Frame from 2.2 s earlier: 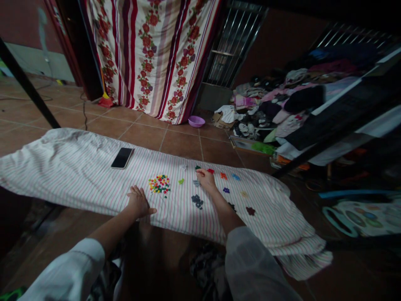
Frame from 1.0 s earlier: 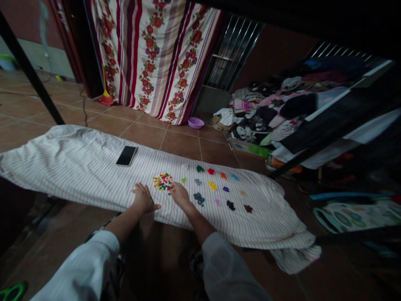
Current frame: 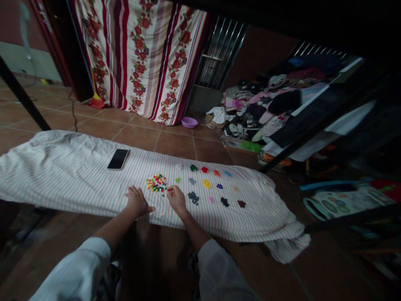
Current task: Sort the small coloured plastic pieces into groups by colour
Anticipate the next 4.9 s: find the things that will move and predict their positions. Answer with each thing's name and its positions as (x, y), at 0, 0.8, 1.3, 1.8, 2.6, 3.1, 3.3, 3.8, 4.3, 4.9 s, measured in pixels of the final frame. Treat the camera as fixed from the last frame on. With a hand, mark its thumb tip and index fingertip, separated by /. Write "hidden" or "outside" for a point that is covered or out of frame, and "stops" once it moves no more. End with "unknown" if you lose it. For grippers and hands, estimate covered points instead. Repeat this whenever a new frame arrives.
small red plastic piece: (169, 190) (182, 182) (200, 177) (209, 173) (207, 171) hidden hidden hidden hidden hidden
right hand: (170, 193)/(168, 191) (183, 185)/(181, 183) (200, 180)/(199, 176) (209, 175)/(208, 174) (210, 172)/(208, 170) unknown

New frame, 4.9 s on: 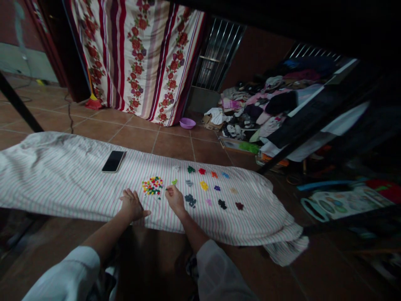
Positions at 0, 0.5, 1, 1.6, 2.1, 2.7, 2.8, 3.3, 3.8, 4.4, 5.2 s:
small dark green plastic piece: (167, 189) (187, 175) (194, 172) (193, 171) hidden hidden hidden hidden hidden hidden hidden
small red plastic piece: hidden hidden hidden hidden hidden (158, 191) (159, 191) (158, 191) (160, 189) (164, 188) (172, 181)
right hand: (168, 192)/(167, 190) (187, 178)/(186, 176) (194, 174)/(193, 172) (193, 174)/(192, 171) (190, 174)/(189, 172) (161, 194)/(158, 192) (161, 194)/(158, 193) (159, 195)/(158, 193) (162, 193)/(159, 189) (164, 192)/(163, 189) (173, 183)/(172, 182)

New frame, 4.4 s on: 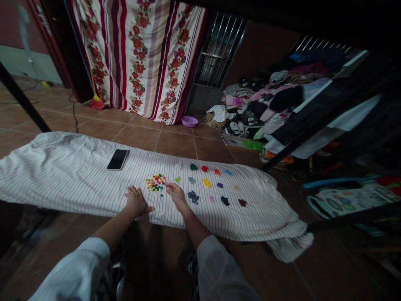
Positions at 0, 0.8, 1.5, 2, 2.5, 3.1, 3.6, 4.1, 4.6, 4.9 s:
small red plastic piece: (167, 186) (175, 179) (207, 171) (207, 170) hidden hidden hidden hidden hidden hidden
right hand: (167, 189)/(166, 186) (175, 181)/(175, 179) (207, 170)/(210, 169) (208, 169)/(209, 167) (197, 174)/(196, 174) (179, 183)/(177, 181) (183, 182)/(179, 177) (176, 180)/(175, 177) (177, 182)/(175, 181) (178, 183)/(174, 180)

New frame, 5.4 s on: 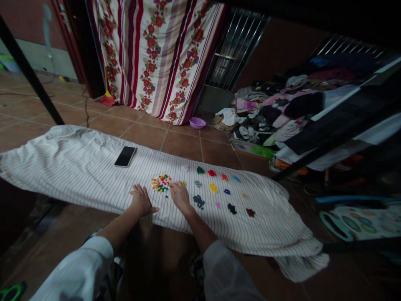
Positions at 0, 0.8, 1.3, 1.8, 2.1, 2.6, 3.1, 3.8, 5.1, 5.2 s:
small lime green plastic piece: hidden (158, 179) (170, 177) (186, 181) (186, 181) (186, 181) hidden hidden hidden hidden
small pink plastic piece: hidden hidden hidden hidden hidden hidden hidden (169, 181) (216, 206) (217, 206)
right hand: (172, 188)/(168, 186) (158, 180)/(159, 182) (172, 179)/(171, 178) (189, 181)/(185, 181) (189, 183)/(184, 180) (190, 182)/(186, 179) (175, 184)/(170, 183) (171, 185)/(167, 182) (218, 207)/(214, 203) (218, 208)/(214, 204)

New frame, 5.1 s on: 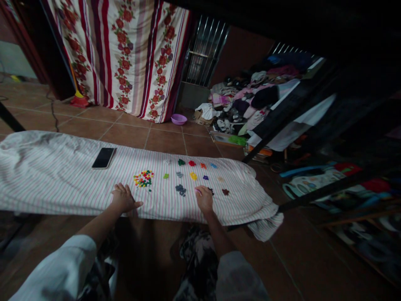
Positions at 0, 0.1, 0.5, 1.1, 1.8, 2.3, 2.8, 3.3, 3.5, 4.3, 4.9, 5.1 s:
small pink plastic piece: hidden hidden hidden hidden hidden (147, 178) (152, 176) (171, 183) (186, 184) (201, 191) stops
right hand: (198, 192)/(195, 189) (198, 192)/(195, 190) (199, 193)/(195, 189) (167, 187)/(162, 184) (150, 181)/(148, 181) (149, 179)/(147, 180) (154, 179)/(152, 178) (174, 186)/(170, 183) (188, 186)/(184, 184) (203, 194)/(199, 190) stops

